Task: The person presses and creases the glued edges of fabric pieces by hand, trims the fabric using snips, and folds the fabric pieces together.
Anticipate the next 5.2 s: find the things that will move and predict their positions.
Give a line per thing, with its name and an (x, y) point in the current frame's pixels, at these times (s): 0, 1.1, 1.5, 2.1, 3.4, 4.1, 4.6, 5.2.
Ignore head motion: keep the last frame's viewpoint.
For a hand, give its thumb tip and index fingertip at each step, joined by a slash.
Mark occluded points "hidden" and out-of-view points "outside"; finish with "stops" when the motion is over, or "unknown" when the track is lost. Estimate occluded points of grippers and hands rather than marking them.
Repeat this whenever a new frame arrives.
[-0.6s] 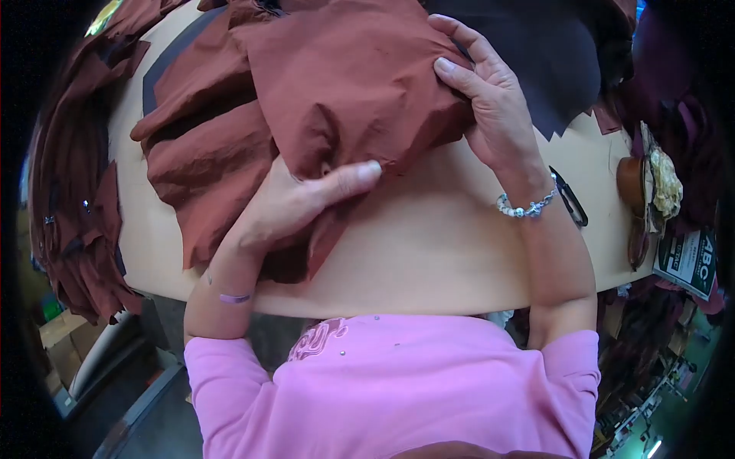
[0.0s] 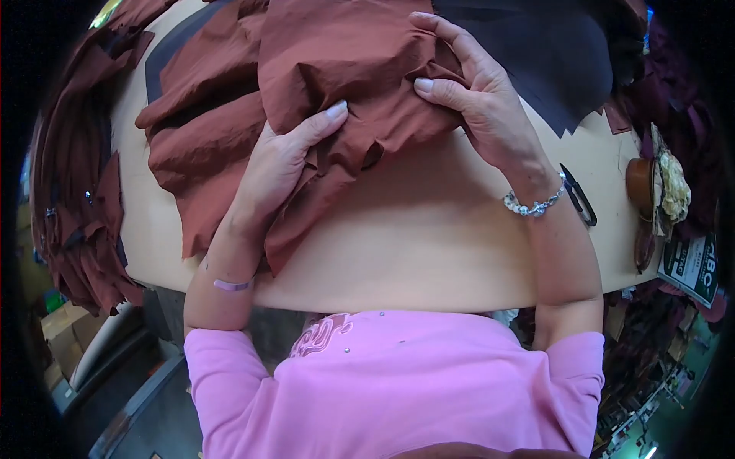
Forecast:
rust-brown fabric garment with dark lining: (304, 101) (300, 109) (285, 123) (296, 149) (385, 91) (317, 78) (204, 141) (339, 194)
left hand: (339, 106)/(339, 85) (372, 137)/(364, 109) (371, 154)/(372, 125) (407, 272)/(402, 259) unknown
right hand: (417, 82)/(416, 22) (433, 69)/(417, 35) (435, 65)/(419, 31) (335, 59)/outside (492, 189)/(497, 156) (444, 221)/(430, 181) (222, 311)/(208, 293) (539, 199)/(531, 140)

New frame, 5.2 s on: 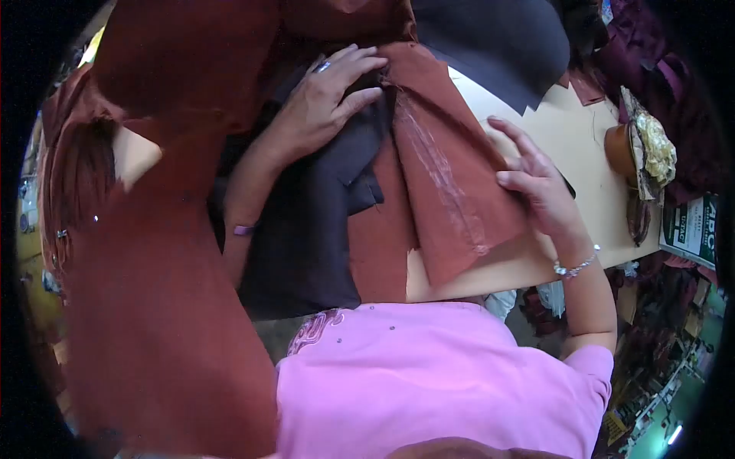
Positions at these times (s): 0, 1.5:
rust-brown fabric garment with dark lining: (310, 195) (354, 183)
left hand: (369, 91)/(380, 57) (400, 252)/(425, 214)
right hand: (498, 175)/(487, 122) (430, 78)/(423, 28)

